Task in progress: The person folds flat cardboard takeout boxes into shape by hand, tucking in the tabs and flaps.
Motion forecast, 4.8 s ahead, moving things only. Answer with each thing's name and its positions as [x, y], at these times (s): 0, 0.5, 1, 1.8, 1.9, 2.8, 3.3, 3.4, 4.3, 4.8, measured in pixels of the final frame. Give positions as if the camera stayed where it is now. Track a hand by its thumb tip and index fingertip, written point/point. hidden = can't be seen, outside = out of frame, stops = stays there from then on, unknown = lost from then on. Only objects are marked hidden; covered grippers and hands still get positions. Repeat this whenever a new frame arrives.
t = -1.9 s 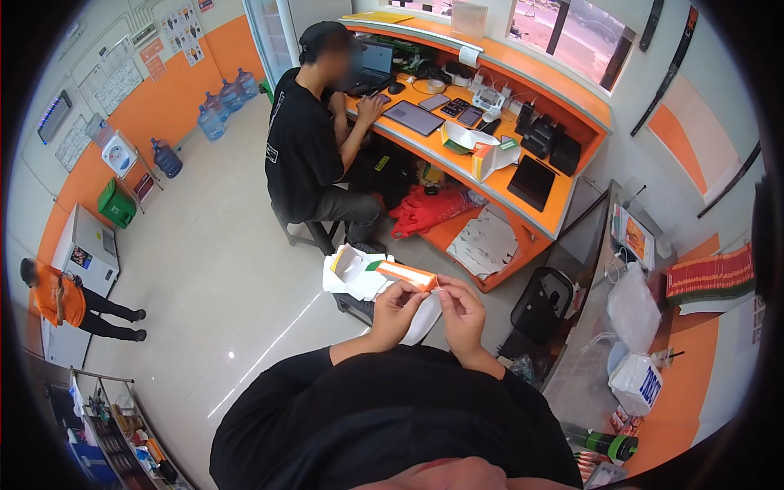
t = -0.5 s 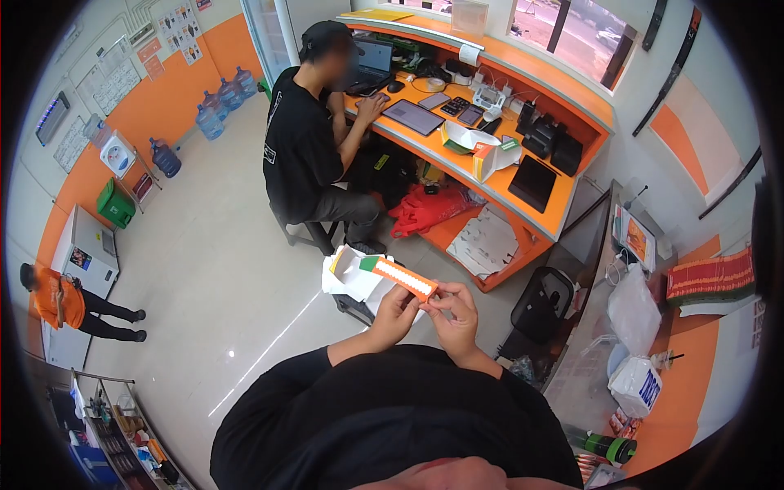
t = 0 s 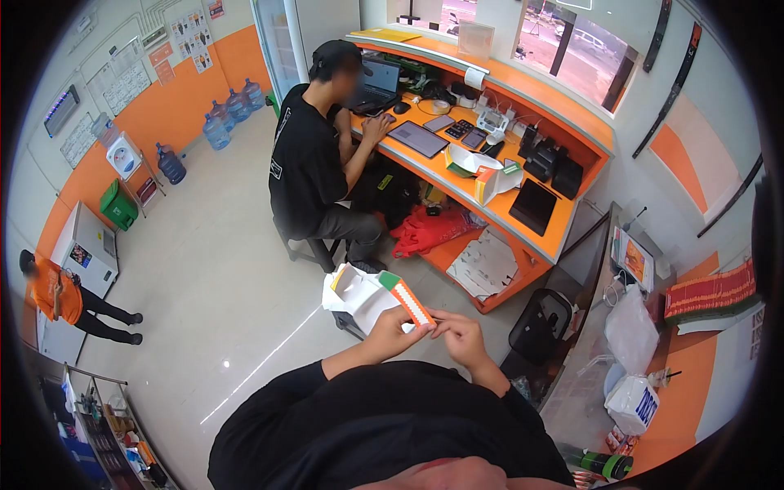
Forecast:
orange, green and white takeout box: [399, 303] [431, 301] [407, 277] [380, 284] [380, 284] [390, 295] [490, 352] [507, 389] outside outside
left hand: [429, 328]/[430, 319] [412, 348]/[416, 343] [428, 316]/[421, 318] [427, 320]/[424, 320] [425, 320]/[422, 318] [415, 314]/[416, 307] [453, 335]/[466, 350] [472, 342]/[470, 349] outside outside
right hand: [443, 330]/[430, 327] [453, 323]/[452, 331] [440, 315]/[445, 322] [436, 315]/[434, 322] [434, 315]/[432, 322] [428, 337]/[440, 318] [491, 379]/[507, 357] [516, 390]/[531, 376] outside outside

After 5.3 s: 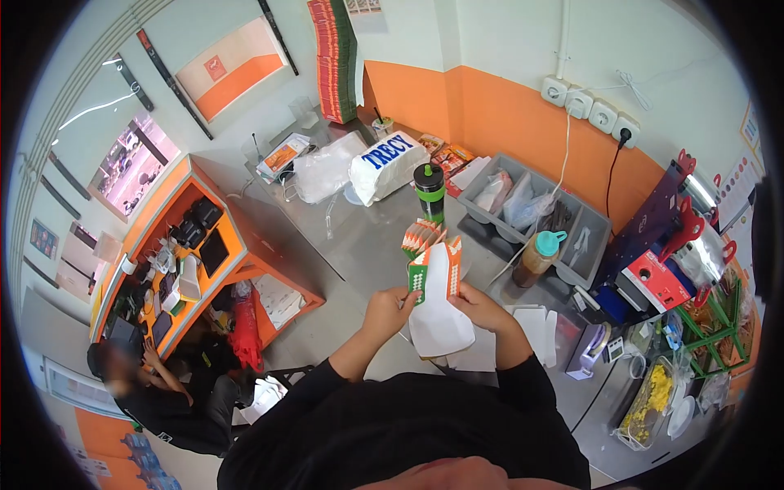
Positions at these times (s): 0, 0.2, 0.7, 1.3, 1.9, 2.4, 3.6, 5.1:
orange, green and white takeout box: [437, 301] [464, 313] [463, 260] [441, 266] [446, 266] stops
stack of folded takeout boxes: [424, 239] [424, 239] [425, 243] [425, 244] [432, 249] [437, 254] stops
takeout box with yellow lettering: [521, 336] [521, 336] [521, 336] [521, 336] [521, 336] [521, 336] [521, 336] [446, 340]
left hand: [419, 298]/[413, 303] [439, 313]/[439, 307] [437, 267]/[408, 236] [422, 269]/[419, 245] [432, 274]/[421, 251] [415, 296]/[404, 278] [389, 344]/[388, 335] [401, 341]/[403, 334]
right hand: [449, 297]/[442, 293] [471, 299]/[465, 294] [465, 244]/[459, 238] [443, 242]/[446, 238] [451, 257]/[454, 252] [481, 282]/[484, 269] [479, 321]/[483, 306] [493, 304]/[495, 302]

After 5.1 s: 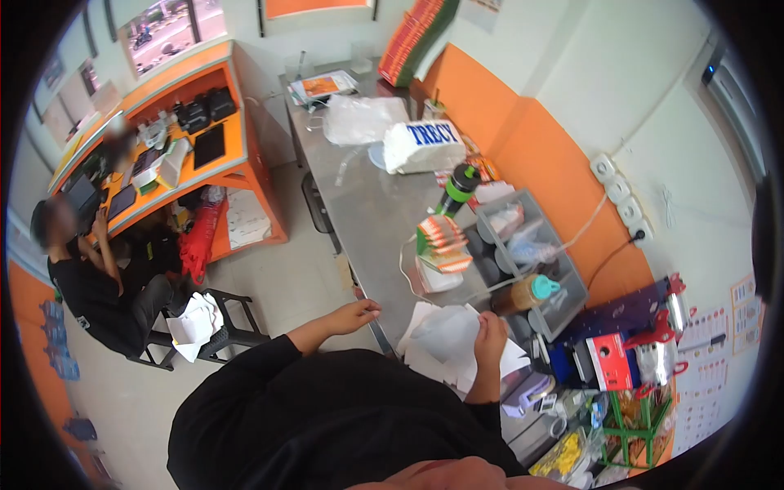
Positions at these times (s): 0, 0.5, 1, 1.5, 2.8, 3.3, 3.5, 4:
takeout box with yellow lettering: [448, 336] [362, 280] [302, 275] [250, 282] [258, 277] [268, 273] [264, 273] [258, 276]
left hand: [375, 316]/[377, 310] [352, 258]/[361, 272] [311, 288]/[318, 276] [285, 302]/[280, 294] [291, 293]/[290, 284] [287, 287]/[285, 284] [286, 288]/[283, 287] [287, 292]/[285, 292]
right hand: [480, 318]/[482, 317] [386, 292]/[387, 289] [337, 298]/[340, 286] [303, 299]/[299, 291] [304, 292]/[309, 290] [299, 284]/[303, 285] [298, 284]/[302, 284] [290, 287]/[294, 287]

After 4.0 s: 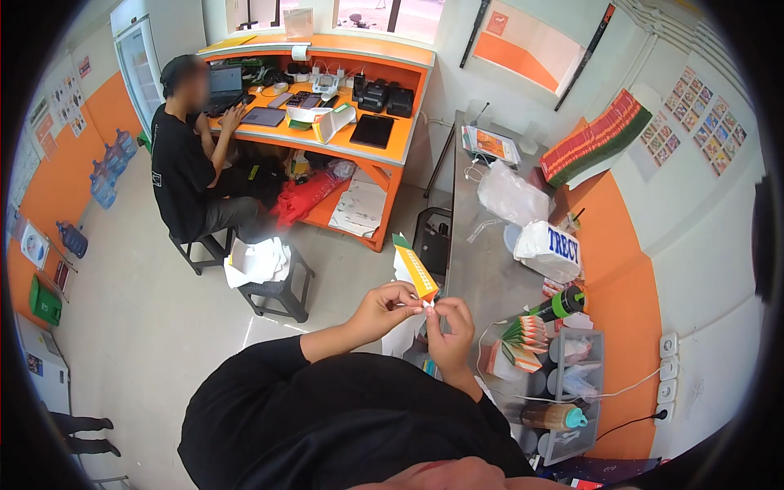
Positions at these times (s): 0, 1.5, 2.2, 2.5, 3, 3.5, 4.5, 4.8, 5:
takeout box with yellow lettering: [410, 284] [370, 294] [392, 273] [377, 289] [381, 269] [368, 273] [380, 276] stops
left hand: [417, 310]/[416, 310] [415, 311]/[422, 300] [405, 314]/[414, 302] [400, 298]/[400, 291] [397, 313]/[407, 290] [392, 298]/[391, 290] [397, 298]/[395, 297] [394, 295]/[398, 289] [394, 299]/[400, 291]
right hand: [431, 310]/[434, 312] [420, 308]/[425, 293] [426, 303]/[432, 296] [411, 308]/[414, 303] [413, 304]/[415, 306] [412, 300]/[415, 292] [402, 298]/[403, 298] [398, 300]/[405, 299] [396, 302]/[405, 303]

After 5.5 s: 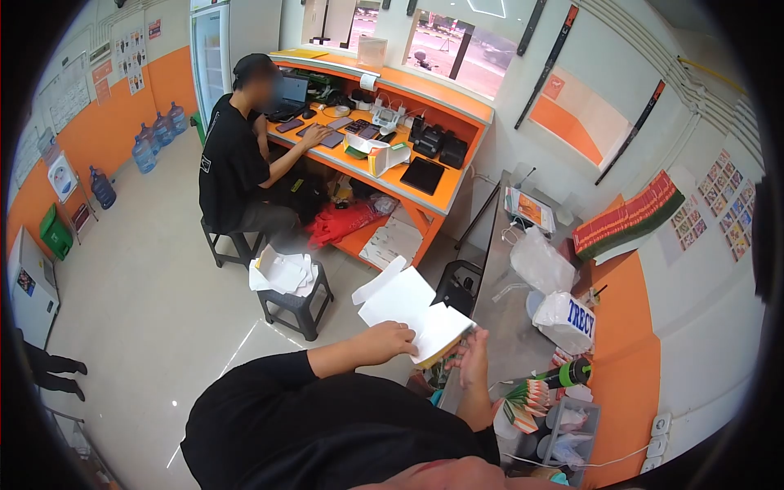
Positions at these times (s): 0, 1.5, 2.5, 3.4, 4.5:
takeout box with yellow lettering: [412, 312] [396, 319] [386, 320] [385, 318] [384, 326]
left hand: [402, 349]/[414, 353] [415, 324]/[417, 324] [410, 348]/[411, 332] [408, 351]/[409, 336] [423, 348]/[422, 335]
right hand: [479, 330]/[465, 326] [432, 343]/[431, 335] [434, 344]/[441, 337] [435, 343]/[438, 342] [422, 345]/[433, 339]

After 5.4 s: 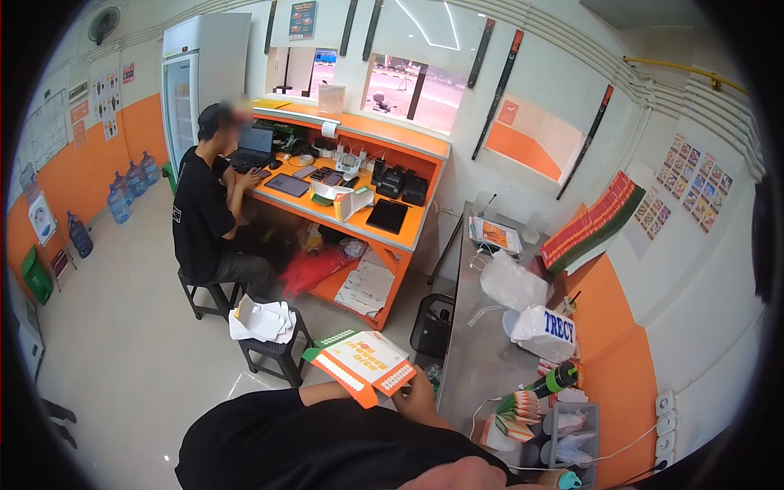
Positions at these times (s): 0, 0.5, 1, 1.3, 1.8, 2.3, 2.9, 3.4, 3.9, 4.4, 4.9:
takeout box with yellow lettering: [363, 361] [403, 337] [408, 335] [408, 337] [403, 338] [405, 362] [403, 371] [403, 371] [359, 342] [376, 353] [343, 366]
left hand: [395, 380]/[393, 367] [400, 393]/[399, 377] [386, 385]/[389, 383] [383, 382]/[384, 379] [382, 374]/[387, 372] [375, 377]/[382, 372] [382, 381]/[391, 372] [394, 383]/[400, 368] [395, 378]/[392, 380] [386, 387]/[377, 389] [387, 367]/[385, 369]
right hand: [389, 384]/[399, 370] [407, 373]/[409, 372] [398, 379]/[393, 379] [397, 374]/[394, 372] [410, 364]/[400, 361] [398, 368]/[398, 358] [395, 371]/[397, 363] [393, 374]/[397, 370] [405, 370]/[409, 372] [393, 387]/[390, 387] [390, 372]/[393, 362]

